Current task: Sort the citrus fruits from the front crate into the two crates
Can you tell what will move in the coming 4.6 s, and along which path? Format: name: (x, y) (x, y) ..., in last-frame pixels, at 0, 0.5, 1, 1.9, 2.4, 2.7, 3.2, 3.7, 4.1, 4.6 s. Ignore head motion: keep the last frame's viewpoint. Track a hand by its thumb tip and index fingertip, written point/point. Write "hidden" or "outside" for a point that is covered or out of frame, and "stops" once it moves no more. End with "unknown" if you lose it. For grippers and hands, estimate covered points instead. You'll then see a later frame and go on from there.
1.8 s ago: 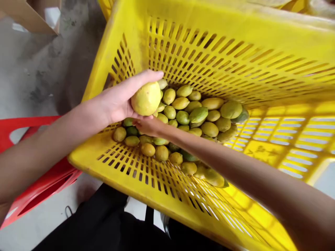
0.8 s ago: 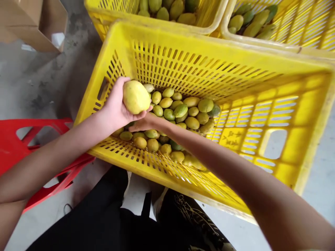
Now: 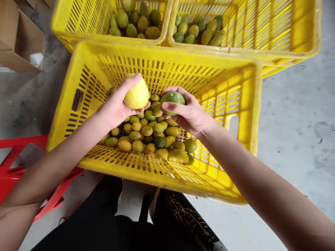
yellow lemon: (137, 93) (135, 106) (135, 108) (143, 109) (142, 106) (133, 108) (133, 110) (137, 111) stops
dark green citrus fruit: (172, 102) (174, 103) (176, 108) (170, 109) (170, 112) (170, 111) (169, 112) (166, 113) (169, 111) (172, 110)
left hand: (133, 74)/(142, 83) (137, 88)/(135, 93) (138, 89)/(136, 93) (149, 96)/(145, 95) (144, 84)/(141, 100) (138, 88)/(133, 97) (138, 89)/(142, 97) (142, 95)/(141, 100) (144, 94)/(140, 99) (141, 92)/(143, 101)
right hand: (156, 105)/(166, 92) (172, 82)/(172, 92) (170, 92)/(171, 99) (166, 95)/(166, 98) (167, 100)/(161, 102) (167, 96)/(164, 100) (162, 96)/(162, 101) (158, 101)/(163, 101) (161, 98)/(164, 100) (165, 92)/(166, 97)

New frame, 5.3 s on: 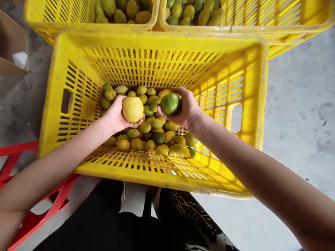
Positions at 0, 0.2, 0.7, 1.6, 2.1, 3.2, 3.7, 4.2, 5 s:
yellow lemon: (132, 109) (132, 110) (132, 110) (132, 115) (134, 114) (137, 120) (136, 120) (133, 116) (134, 116)
dark green citrus fruit: (171, 104) (168, 101) (168, 106) (173, 106) (171, 108) (175, 97) (175, 94) (171, 100) (169, 104)
left hand: (129, 90)/(137, 98) (129, 92)/(137, 98) (132, 92)/(131, 97) (134, 100)/(132, 102) (135, 94)/(135, 102) (146, 106)/(139, 107) (145, 108)/(137, 107) (140, 102)/(134, 104) (133, 102)/(136, 106)
right hand: (168, 88)/(169, 92) (167, 86)/(167, 89) (165, 89)/(165, 94) (172, 95)/(169, 94) (166, 93)/(167, 96) (170, 79)/(174, 83) (175, 79)/(170, 87) (173, 91)/(168, 92) (172, 93)/(165, 94)

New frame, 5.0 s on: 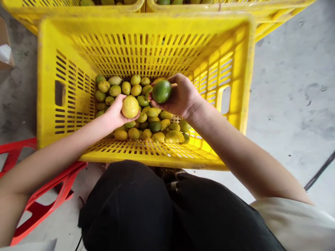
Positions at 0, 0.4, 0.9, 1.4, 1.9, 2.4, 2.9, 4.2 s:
yellow lemon: (130, 107) (134, 110) (130, 103) (130, 102) (128, 101) (128, 99) (129, 103) (104, 34)
dark green citrus fruit: (162, 91) (166, 96) (164, 95) (161, 95) (163, 89) (161, 89) (165, 92) (167, 66)
left hand: (128, 93)/(131, 96) (138, 96)/(135, 98) (128, 89)/(136, 96) (131, 86)/(132, 92) (123, 89)/(133, 94) (124, 85)/(132, 91) (125, 88)/(132, 94) outside
right hand: (165, 80)/(157, 82) (161, 82)/(161, 86) (160, 80)/(163, 83) (161, 82)/(159, 87) (162, 75)/(161, 79) (157, 73)/(157, 76) (163, 76)/(160, 81) (165, 41)/(151, 42)

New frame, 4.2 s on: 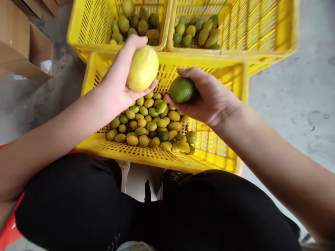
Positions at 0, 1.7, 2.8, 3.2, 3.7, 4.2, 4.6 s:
yellow lemon: (142, 68) (133, 115) (136, 129) (141, 134) stops
dark green citrus fruit: (183, 90) hidden (174, 122) (173, 125) (172, 126) (172, 123) (171, 122)
left hand: (142, 39)/(140, 46) (129, 103)/(132, 104) (141, 116)/(139, 117) (145, 119)/(146, 126) (141, 122)/(142, 125) (148, 119)/(146, 119) (139, 122)/(144, 126)

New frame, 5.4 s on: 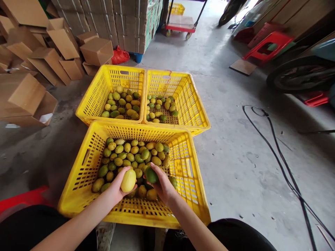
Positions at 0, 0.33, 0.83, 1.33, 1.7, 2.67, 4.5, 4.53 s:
left hand: (130, 166)/(130, 170) (130, 162)/(131, 165) (125, 165)/(131, 165) (129, 163)/(130, 165) (124, 168)/(128, 170) (126, 168)/(133, 171) (132, 169)/(132, 173) (132, 169)/(132, 173)

